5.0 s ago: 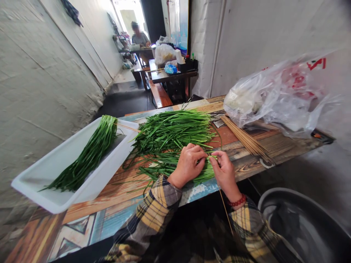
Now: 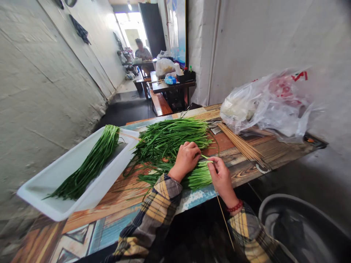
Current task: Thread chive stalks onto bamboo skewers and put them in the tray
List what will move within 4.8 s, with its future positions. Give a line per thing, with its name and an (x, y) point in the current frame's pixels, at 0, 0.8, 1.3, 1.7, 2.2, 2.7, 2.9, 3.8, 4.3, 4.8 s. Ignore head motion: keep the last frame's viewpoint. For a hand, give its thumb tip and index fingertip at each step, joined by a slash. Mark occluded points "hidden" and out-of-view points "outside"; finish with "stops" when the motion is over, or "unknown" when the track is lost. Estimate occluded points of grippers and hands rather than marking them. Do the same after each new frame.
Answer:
bamboo skewer threaded with chives: (195, 176) (195, 179) (196, 179) (197, 179) (196, 179) (194, 179) (195, 179) (167, 156) (168, 163) (169, 170)
left hand: (200, 154)/(201, 156) (201, 161)/(203, 161) (202, 161)/(204, 163) (201, 161)/(204, 163) (201, 162)/(204, 164) (203, 160)/(206, 158) (205, 163)/(204, 171) (154, 122)/(156, 124) (154, 131)/(169, 120) (157, 138)/(175, 138)
right hand: (210, 163)/(209, 161) (209, 165)/(206, 162) (209, 164)/(207, 162) (209, 165)/(209, 162) (209, 165)/(208, 161) (210, 164)/(209, 161) (209, 164)/(208, 162) (189, 123)/(184, 121) (193, 125)/(189, 128) (195, 130)/(193, 137)

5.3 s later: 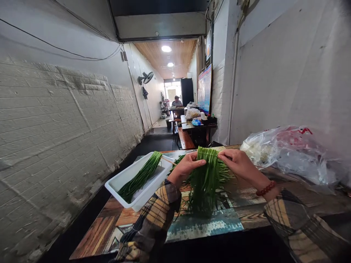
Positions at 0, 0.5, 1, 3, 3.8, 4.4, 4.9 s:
bamboo skewer threaded with chives: (206, 177) (207, 181) (207, 187) (195, 172) (154, 173) (142, 168) (141, 169)
left hand: (207, 163)/(212, 157) (210, 166)/(213, 165) (212, 173)/(210, 174) (181, 178)/(176, 156) (150, 189)/(156, 185) (139, 169)/(141, 168) (144, 160)/(136, 151)
right hand: (219, 155)/(220, 163) (210, 154)/(209, 148) (203, 158)/(206, 160) (197, 151)/(202, 147) (180, 156)/(177, 154) (169, 158)/(167, 161) (164, 156)/(162, 159)

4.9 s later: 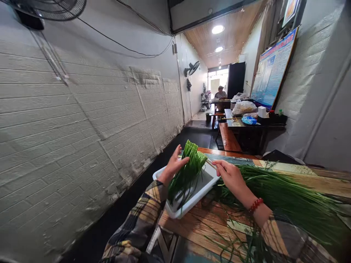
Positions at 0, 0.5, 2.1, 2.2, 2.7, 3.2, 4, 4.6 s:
bamboo skewer threaded with chives: (186, 169) (180, 155) (196, 164) (195, 165) (195, 164) (186, 172) stops
left hand: (189, 159)/(181, 146) (188, 161)/(171, 147) (197, 173)/(192, 158) (200, 178)/(193, 159) (197, 179)/(191, 159) (214, 171)/(208, 162) (284, 206)/(276, 199) (286, 216)/(287, 212)
right hand: (217, 163)/(212, 165) (212, 170)/(207, 168) (220, 171)/(218, 171) (220, 171)/(218, 171) (266, 204)/(262, 190) unknown

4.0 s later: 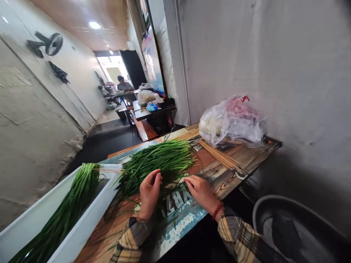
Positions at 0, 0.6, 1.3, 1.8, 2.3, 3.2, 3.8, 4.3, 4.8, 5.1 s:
single bamboo skewer: hidden hidden (231, 161) (237, 146) (197, 175) (222, 210) (221, 210) (223, 208) stops
left hand: (160, 172)/(160, 169) (162, 178)/(164, 174) (161, 180)/(164, 177) (160, 178)/(163, 175) (174, 186)/(174, 176) (140, 193)/(145, 196) (158, 196)/(164, 188) (177, 226)/(181, 223) (179, 171)/(179, 173) (181, 168)/(181, 171)
right hand: (186, 181)/(182, 180) (234, 161)/(232, 159) (238, 162)/(240, 164) (247, 154)/(247, 155) (212, 167)/(214, 169) (205, 176)/(205, 176) (208, 175)/(206, 175) stops

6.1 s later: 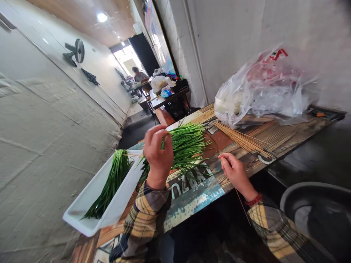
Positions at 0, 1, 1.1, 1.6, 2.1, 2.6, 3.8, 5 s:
single bamboo skewer: (237, 193) (224, 198) (224, 199) (228, 199) stops
single chive stalk: (163, 145) (200, 164) (200, 165) (201, 165) (201, 164) (200, 166) (199, 169) (199, 172)
left hand: (172, 137)/(173, 136) (201, 165)/(202, 166) (201, 165)/(203, 166) (201, 166)/(203, 167) (201, 165)/(202, 167) (201, 166)/(202, 168) (201, 165)/(204, 169) (193, 158)/(196, 157)
right hand: (223, 159)/(219, 159) (208, 170)/(202, 166) (208, 171)/(202, 167) (209, 172)/(203, 166) (209, 171)/(203, 165) (208, 172)/(202, 167) (206, 171)/(204, 171) (208, 171)/(208, 167)

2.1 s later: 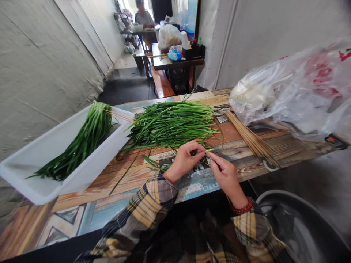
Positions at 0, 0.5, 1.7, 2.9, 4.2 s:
single chive stalk: (205, 151) (202, 152) (200, 156) (199, 159) (204, 160)
left hand: (205, 153)/(206, 155) (203, 153)/(205, 156) (204, 153)/(206, 157) (194, 142)/(198, 141) (205, 152)/(207, 153)

